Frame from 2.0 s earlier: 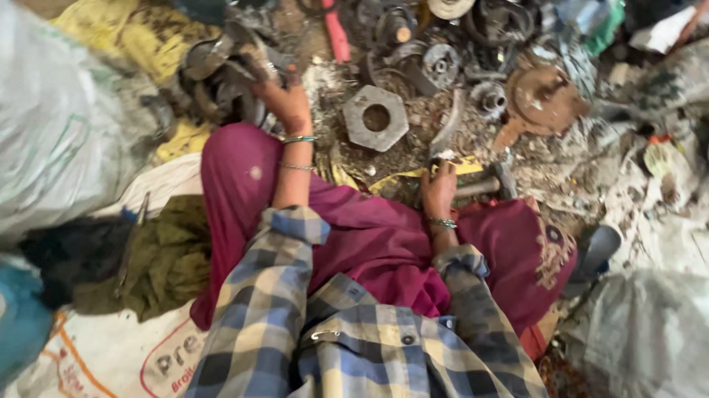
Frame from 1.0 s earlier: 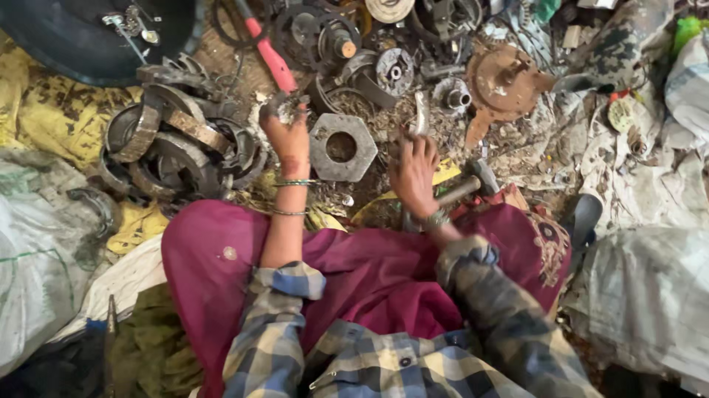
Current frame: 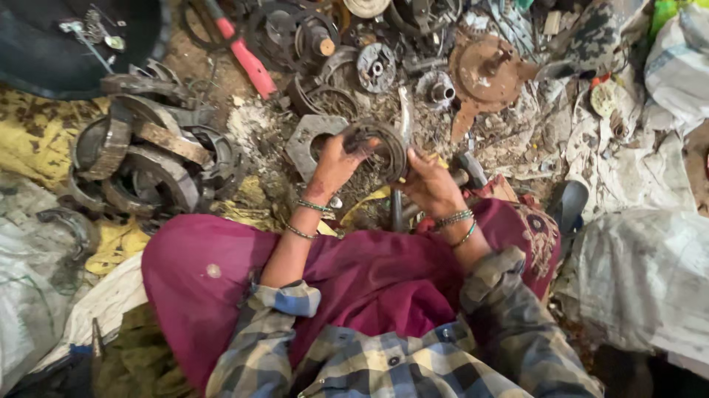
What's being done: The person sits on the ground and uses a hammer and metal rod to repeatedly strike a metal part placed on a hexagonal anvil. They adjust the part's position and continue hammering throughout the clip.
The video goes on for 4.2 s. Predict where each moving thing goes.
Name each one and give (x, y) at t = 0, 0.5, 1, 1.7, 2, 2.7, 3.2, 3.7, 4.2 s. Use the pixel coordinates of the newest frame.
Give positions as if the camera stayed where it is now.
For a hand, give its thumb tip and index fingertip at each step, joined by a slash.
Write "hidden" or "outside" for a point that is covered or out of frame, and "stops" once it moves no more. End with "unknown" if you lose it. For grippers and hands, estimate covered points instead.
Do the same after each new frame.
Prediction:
long curved metal rod with flat blade: (404, 138) (404, 138) (404, 138) (404, 138) (404, 138) (400, 153) (402, 136) (427, 81) (415, 85)
curved metal brake shoe: (388, 142) (372, 152) (382, 143) (342, 133) (345, 137) (351, 143) stops
left hand: (377, 145)/(375, 128) (363, 144)/(361, 138) (394, 173)/(379, 142) (340, 159)/(343, 145) (343, 165)/(345, 144) (409, 207)/(380, 191) (394, 199)/(386, 183) (424, 138)/(418, 133) (415, 189)/(417, 172)
right hand: (414, 153)/(400, 147) (393, 162)/(384, 158) (391, 163)/(385, 162) (436, 158)/(437, 149) (459, 177)/(456, 181) (438, 171)/(465, 169) (438, 170)/(439, 166) (439, 167)/(440, 164) (440, 168)/(442, 170)

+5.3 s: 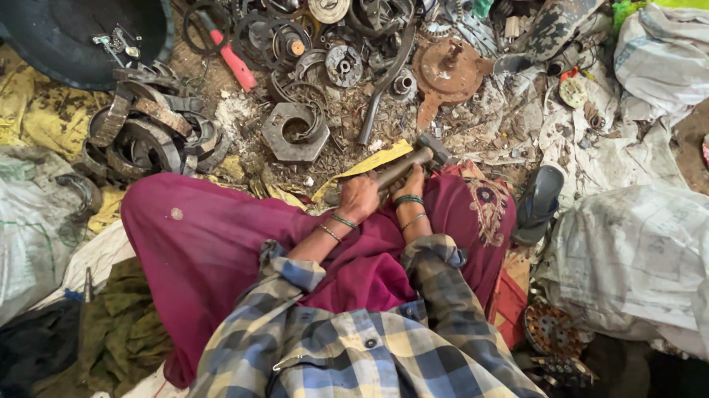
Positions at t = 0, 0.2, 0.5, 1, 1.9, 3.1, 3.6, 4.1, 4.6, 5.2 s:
short sledge hammer with wooden handle: (408, 163) (412, 138) (387, 118) (351, 137) (336, 139) (369, 100) (335, 138) (359, 116) (396, 107) (351, 118)
curved metal brake shoe: (315, 123) (315, 123) (315, 123) (300, 130) (297, 123) (302, 125) (305, 128) (299, 124) stops
left hand: (377, 189)/(369, 179) (377, 190)/(361, 179) (372, 195)/(360, 190) (296, 153)/(278, 128) (292, 155)/(289, 151) (300, 159)/(293, 152) (296, 154)/(296, 155) (297, 152)/(296, 151) (300, 154)/(294, 150) (296, 150)/(290, 134)
right hand: (419, 156)/(408, 164) (418, 146)/(399, 150) (365, 150)/(367, 158) (336, 170)/(338, 164) (317, 169)/(329, 156) (336, 136)/(346, 123) (318, 161)/(329, 158) (325, 144)/(334, 135) (344, 136)/(356, 119) (332, 148)/(342, 143)

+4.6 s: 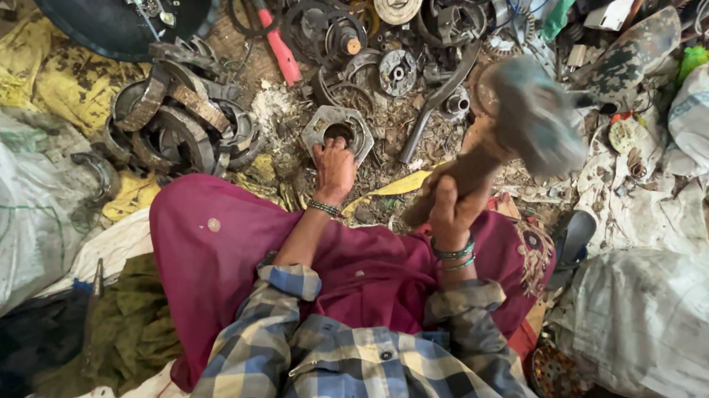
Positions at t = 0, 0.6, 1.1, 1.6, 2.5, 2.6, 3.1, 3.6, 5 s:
short sledge hammer with wooden handle: (496, 149) (422, 136) (381, 151) (498, 157) (387, 149) (404, 146) (433, 146) (508, 148) (485, 148)
curved metal brake shoe: (352, 126) (351, 121) (352, 124) (351, 121) (353, 121) (353, 121) (354, 120) (355, 117) (357, 112)
left hand: (357, 163)/(350, 158) (352, 158)/(348, 139) (347, 158)/(348, 153) (357, 159)/(352, 141) (350, 158)/(351, 152) (356, 155)/(349, 151) (353, 153)/(353, 145) (359, 153)/(354, 145) (355, 148)/(356, 131)
right hand: (445, 179)/(461, 162) (404, 171)/(412, 165) (377, 179)/(393, 170) (438, 174)/(450, 166) (380, 178)/(394, 176) (389, 174)/(399, 177) (405, 172)/(417, 162) (456, 170)/(469, 161) (449, 176)/(454, 171)

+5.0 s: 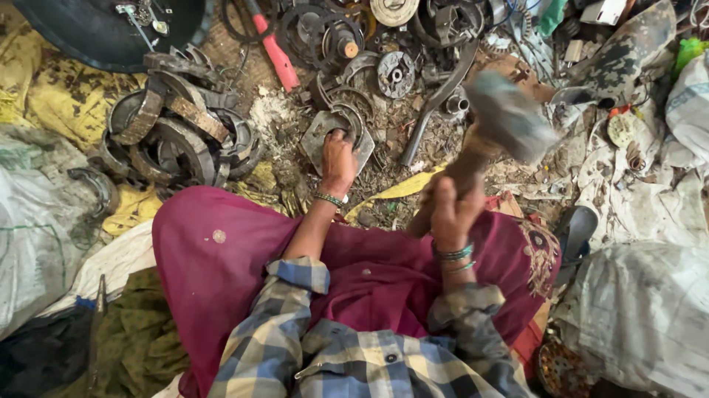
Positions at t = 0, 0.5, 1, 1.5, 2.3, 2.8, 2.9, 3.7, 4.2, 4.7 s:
short sledge hammer with wooden handle: (482, 149) (406, 154) (424, 157) (478, 152) (392, 158) (392, 157) (391, 158) (389, 158) (398, 149) (388, 153)
curved metal brake shoe: (352, 115) (352, 113) (353, 112) (355, 112) (352, 110) (341, 132) (339, 132) (360, 131) (352, 128) (351, 129)
left hand: (351, 151)/(352, 134) (356, 149)/(350, 146) (349, 147)/(353, 132) (350, 147)/(354, 131) (359, 136)/(350, 120) (349, 129)/(343, 141) (350, 121)/(342, 141) (374, 154)/(353, 139) (350, 155)/(349, 155) (347, 161)/(345, 159)
right hand: (447, 178)/(452, 172) (393, 184)/(401, 180) (398, 174)/(407, 166) (438, 185)/(445, 173) (387, 182)/(396, 188) (386, 179)/(393, 186) (385, 181)/(393, 186) (384, 182)/(391, 183) (388, 178)/(398, 169) (380, 177)/(394, 174)

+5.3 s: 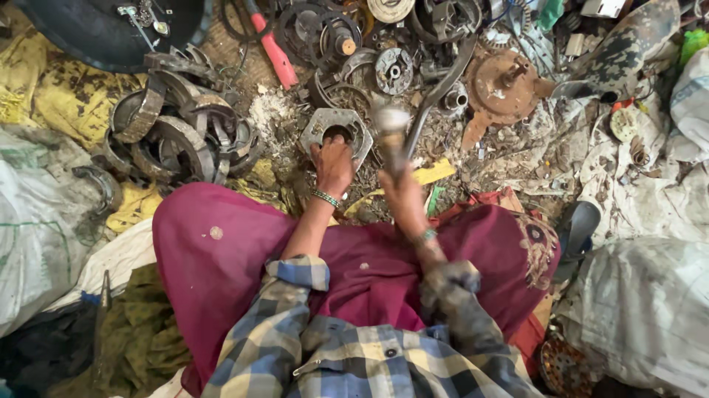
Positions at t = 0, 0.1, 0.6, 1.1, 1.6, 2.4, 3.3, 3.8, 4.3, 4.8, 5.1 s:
short sledge hammer with wooden handle: (392, 148) (386, 149) (457, 146) (450, 140) (397, 154) (400, 153) (425, 144) (389, 158) (517, 154) (432, 134) (461, 141)
left hand: (356, 160)/(350, 157) (353, 162)/(348, 158) (344, 160)/(346, 160) (351, 159)/(347, 158) (346, 162)/(346, 159) (343, 154)/(343, 153) (349, 157)/(348, 154) (350, 152)/(349, 153) (352, 154)/(350, 153) (354, 150)/(353, 141) (358, 152)/(355, 138)
right hand: (381, 174)/(393, 168) (381, 175)/(392, 172) (428, 181)/(442, 166) (427, 179)/(434, 169) (388, 173)/(400, 175) (393, 179)/(401, 182) (412, 172)/(416, 172) (384, 184)/(394, 177) (456, 178)/(466, 167) (416, 166)/(421, 163) (424, 170)/(437, 159)

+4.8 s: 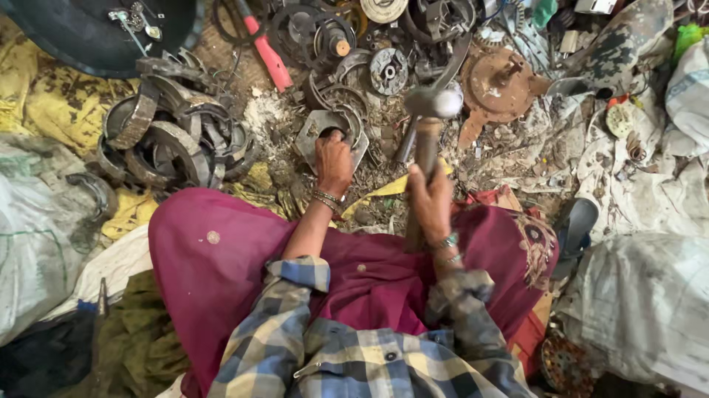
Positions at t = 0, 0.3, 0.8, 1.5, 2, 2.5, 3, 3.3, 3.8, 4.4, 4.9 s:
short sledge hammer with wooden handle: (428, 136) (457, 143) (446, 137) (441, 140) (404, 151) (392, 156) (482, 145) (387, 160) (455, 163) (453, 189) (458, 193)
curved metal brake shoe: (348, 119) (350, 121) (349, 120) (350, 118) (348, 117) (349, 117) (349, 116) (350, 120) (353, 121) (349, 124) (358, 178)
left hand: (351, 153)/(349, 144) (355, 155)/(351, 141) (346, 152)/(348, 144) (353, 152)/(347, 148) (348, 137)/(348, 134) (353, 150)/(349, 148) (347, 139)/(350, 142) (343, 147)/(345, 144) (357, 150)/(351, 131) (330, 136)/(337, 144) (348, 152)/(334, 171)
right hand: (413, 168)/(418, 165) (420, 172)/(434, 161) (424, 170)/(430, 162) (420, 174)/(426, 166) (396, 182)/(404, 180) (388, 185)/(399, 181) (438, 183)/(449, 164) (380, 185)/(391, 182) (434, 170)/(435, 172) (448, 181)/(471, 181) (392, 192)/(380, 178)

